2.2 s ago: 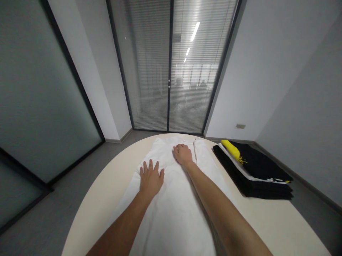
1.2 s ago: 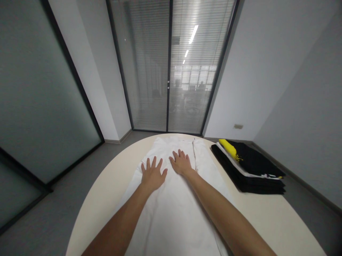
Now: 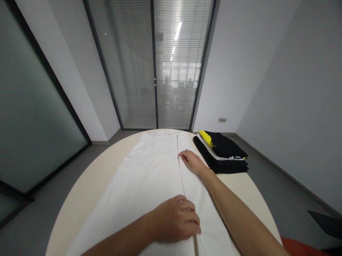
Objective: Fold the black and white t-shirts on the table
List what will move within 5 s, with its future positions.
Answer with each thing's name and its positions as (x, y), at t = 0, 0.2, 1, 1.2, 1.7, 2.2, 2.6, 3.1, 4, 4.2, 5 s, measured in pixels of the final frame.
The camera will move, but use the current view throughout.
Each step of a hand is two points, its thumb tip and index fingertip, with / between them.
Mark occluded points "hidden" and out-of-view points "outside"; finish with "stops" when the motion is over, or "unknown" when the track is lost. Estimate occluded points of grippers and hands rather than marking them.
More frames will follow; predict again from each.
white t-shirt: (158, 183) (157, 184) (158, 184) (157, 184) (157, 184) (157, 185) (157, 184) (157, 184) (157, 185) (157, 185) (160, 175)
left hand: (195, 231)/(197, 231) (187, 238)/(192, 234) outside outside (184, 240)/(194, 216) (180, 238)/(185, 238) (185, 243)/(185, 242) outside/(187, 234) (191, 255)/(203, 244) (190, 251)/(198, 227) (183, 220)/(187, 190)
right hand: (183, 156)/(179, 156) (185, 154)/(180, 152) (179, 155)/(176, 155) (178, 157)/(174, 154) (178, 158)/(175, 156) (178, 157)/(176, 155) (178, 156)/(176, 155) (177, 157)/(175, 154) (175, 154)/(175, 153) (176, 155)/(176, 150) (177, 147)/(180, 144)

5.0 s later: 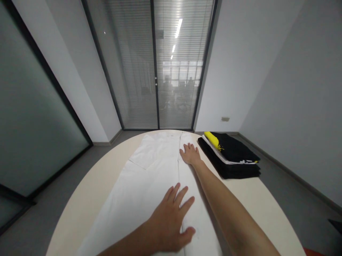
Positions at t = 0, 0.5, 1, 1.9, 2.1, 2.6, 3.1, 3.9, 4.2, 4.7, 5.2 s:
white t-shirt: (161, 183) (161, 183) (161, 183) (161, 183) (161, 183) (161, 187) (164, 186) (168, 187) (170, 186) (172, 187) (173, 183)
left hand: (193, 235)/(195, 199) (186, 217)/(193, 199) (184, 208)/(193, 199) (171, 187)/(172, 179) (155, 169)/(153, 161) (132, 159)/(129, 158) (149, 153)/(148, 150) (158, 173)/(157, 173) (164, 191)/(162, 184) (168, 198)/(167, 193) (166, 221)/(171, 200)
right hand: (181, 150)/(184, 146) (180, 142)/(186, 137) (180, 138)/(187, 134) (168, 153)/(169, 148) (165, 158)/(163, 151) (163, 161)/(160, 154) (164, 159)/(162, 152) (168, 156)/(162, 151) (168, 156)/(162, 154) (171, 152)/(166, 151) (168, 155)/(166, 153)

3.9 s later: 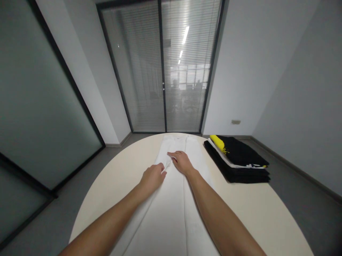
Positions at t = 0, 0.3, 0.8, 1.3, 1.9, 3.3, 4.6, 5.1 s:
white t-shirt: (174, 188) (176, 187) (178, 188) (179, 185) (178, 188) (178, 190) (179, 182) (180, 181)
left hand: (164, 173)/(163, 173) (169, 190)/(167, 183) (173, 196)/(172, 192) (170, 217)/(176, 199) (169, 245)/(180, 232) outside (182, 237)/(188, 200) (183, 236)/(189, 200)
right hand: (174, 158)/(168, 153) (174, 158)/(169, 156) (176, 154)/(172, 153) (174, 157)/(172, 155) (173, 159)/(171, 156) (176, 158)/(174, 155) stops

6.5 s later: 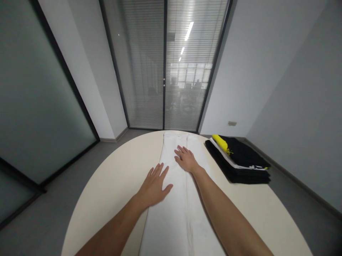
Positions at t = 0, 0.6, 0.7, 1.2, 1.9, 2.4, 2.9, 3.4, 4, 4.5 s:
left hand: (171, 185)/(169, 169) (171, 186)/(168, 170) (171, 186)/(169, 170) (172, 187)/(169, 169) (172, 183)/(168, 168) (171, 183)/(166, 168) (178, 187)/(172, 170) (171, 186)/(170, 173) (172, 198)/(174, 182) (172, 198)/(174, 183)
right hand: (176, 157)/(174, 151) (165, 151)/(164, 146) (164, 149)/(163, 144) (162, 140)/(164, 136) (185, 160)/(188, 153) (184, 170)/(186, 160) (188, 172)/(191, 162) (189, 183)/(189, 169) (196, 222)/(186, 222) outside

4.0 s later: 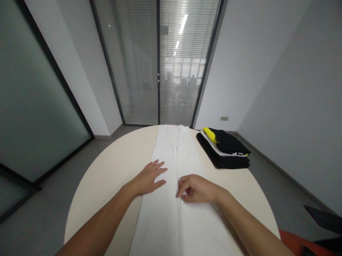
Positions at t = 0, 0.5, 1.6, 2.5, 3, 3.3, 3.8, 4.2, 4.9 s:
white t-shirt: (174, 182) (174, 182) (174, 170) (175, 168) (175, 161) (175, 159) (176, 157) stops
left hand: (165, 182)/(167, 170) (164, 182)/(167, 170) (146, 159)/(164, 168) (161, 168)/(163, 166) (158, 161)/(158, 154) (159, 150)/(158, 144) (159, 153)/(153, 141) (158, 158)/(154, 146) (161, 178)/(164, 179)
right hand: (184, 199)/(176, 200) outside/(178, 251) (179, 177)/(180, 179) (190, 200)/(180, 188) (193, 162)/(189, 160) (198, 157)/(194, 155) (198, 166)/(194, 152) (186, 183)/(181, 171) (194, 184)/(187, 181)

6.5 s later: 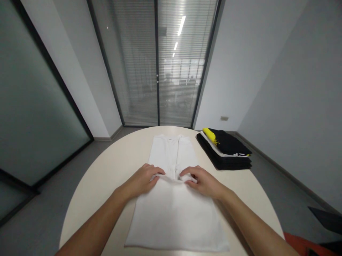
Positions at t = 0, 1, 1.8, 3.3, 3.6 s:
white t-shirt: (173, 185) (174, 183) (173, 183) (172, 171) (172, 172)
left hand: (157, 177)/(164, 175) (162, 169)/(167, 165) (149, 171)/(150, 169) (151, 162)/(152, 152) (151, 161)/(152, 151)
right hand: (187, 182)/(181, 177) (188, 172)/(178, 163) (197, 173)/(194, 170) (178, 225)/(167, 206) (180, 215)/(173, 215)

